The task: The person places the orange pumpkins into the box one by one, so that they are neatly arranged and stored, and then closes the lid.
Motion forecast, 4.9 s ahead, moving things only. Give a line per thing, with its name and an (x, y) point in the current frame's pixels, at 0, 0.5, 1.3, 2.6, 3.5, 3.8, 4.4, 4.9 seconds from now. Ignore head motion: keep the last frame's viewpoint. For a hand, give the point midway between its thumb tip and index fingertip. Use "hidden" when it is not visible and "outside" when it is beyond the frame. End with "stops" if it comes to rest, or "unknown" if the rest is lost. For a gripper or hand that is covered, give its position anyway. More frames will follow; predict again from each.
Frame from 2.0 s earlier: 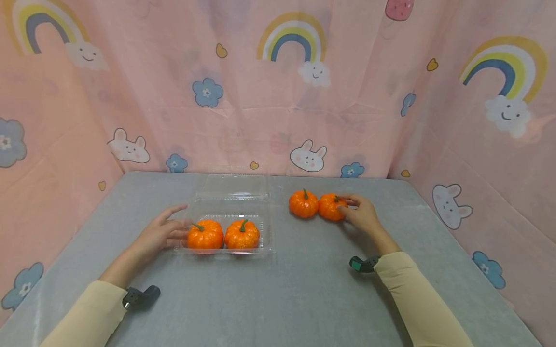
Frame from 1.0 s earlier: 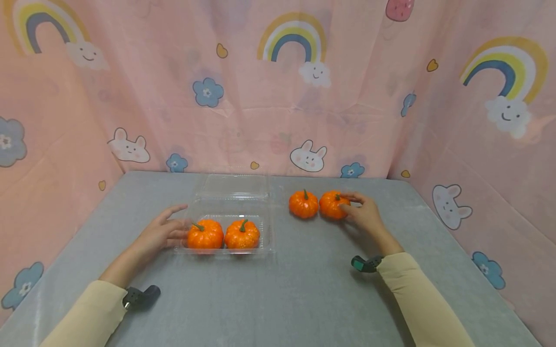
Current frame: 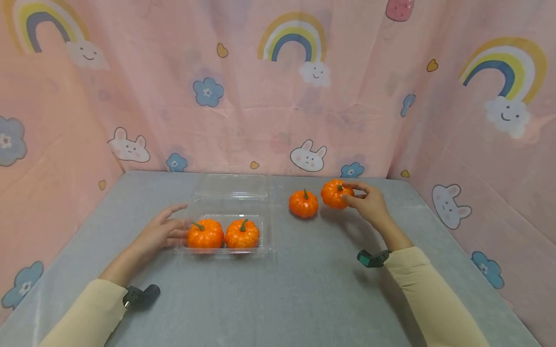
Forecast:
small orange pumpkin: (335, 194) (331, 187) (320, 181) (293, 178) (275, 180) (268, 181) (254, 182) (238, 188)
right hand: (349, 189) (345, 183) (332, 176) (304, 174) (286, 176) (279, 177) (264, 179) (250, 185)

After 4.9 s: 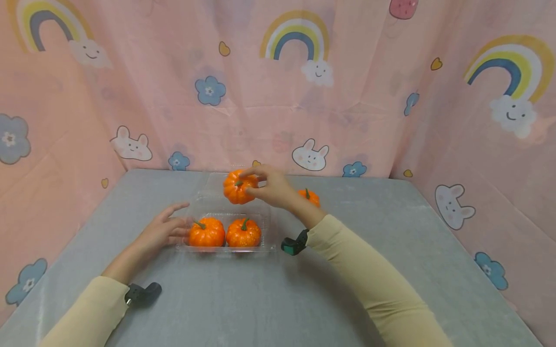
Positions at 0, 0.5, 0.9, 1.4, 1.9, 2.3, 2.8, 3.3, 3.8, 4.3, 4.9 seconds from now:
small orange pumpkin: (240, 187) (226, 194) (220, 198) (218, 201) (218, 203) (217, 203) (215, 204) stops
right hand: (251, 185) (238, 192) (230, 198) (228, 201) (226, 204) (226, 202) (226, 198) (223, 201) stops

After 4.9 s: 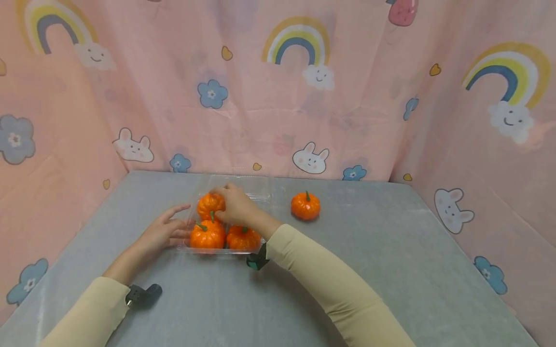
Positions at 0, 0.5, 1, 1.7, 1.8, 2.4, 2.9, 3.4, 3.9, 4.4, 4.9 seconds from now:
right hand: (222, 204) (223, 205) (235, 203) (260, 198) (263, 197) (289, 192) (305, 192) (317, 196) (319, 201) stops

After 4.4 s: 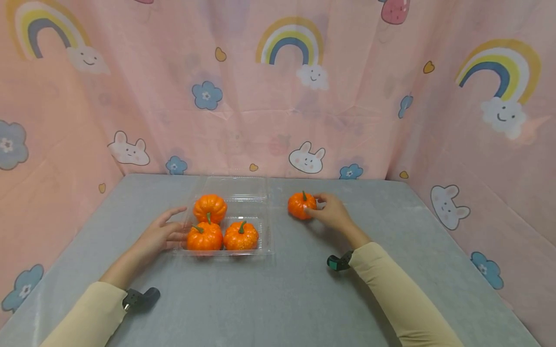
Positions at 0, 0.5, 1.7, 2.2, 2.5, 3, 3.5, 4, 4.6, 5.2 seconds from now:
small orange pumpkin: (301, 206) (302, 206) (297, 200) (288, 195) (283, 192) (275, 189) (264, 191) (256, 194) (250, 200) (249, 204)
right hand: (317, 203) (316, 204) (310, 196) (301, 192) (296, 189) (287, 186) (277, 188) (269, 192) (263, 198) (260, 203)

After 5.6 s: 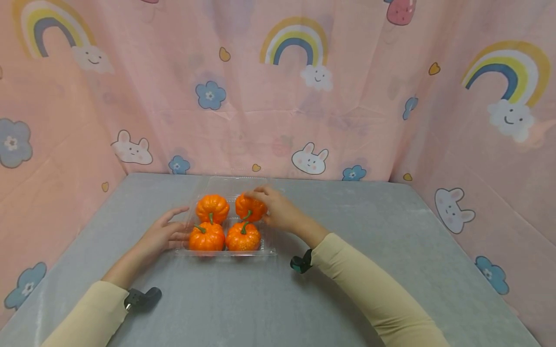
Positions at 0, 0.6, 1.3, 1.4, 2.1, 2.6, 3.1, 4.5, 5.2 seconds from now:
right hand: (261, 207) (262, 209) (258, 209) (258, 208) (259, 209) (260, 208) (268, 197) (280, 197) (279, 197)

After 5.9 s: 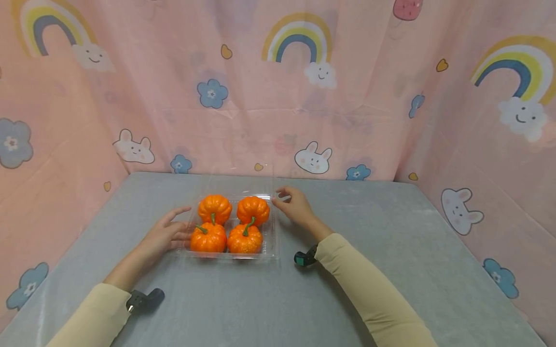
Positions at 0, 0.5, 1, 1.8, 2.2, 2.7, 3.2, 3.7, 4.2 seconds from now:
clear plastic box with hinged lid: (231, 214) (231, 208) (231, 207) (231, 210) (231, 215) (231, 222) (231, 226) stops
left hand: (199, 214) (199, 214) (199, 214) (199, 215) (199, 215) (195, 216) (185, 216) (189, 228) (191, 237)
right hand: (282, 196) (282, 195) (284, 197) (282, 198) (284, 201) (287, 207) (288, 213) (291, 215) (288, 244)

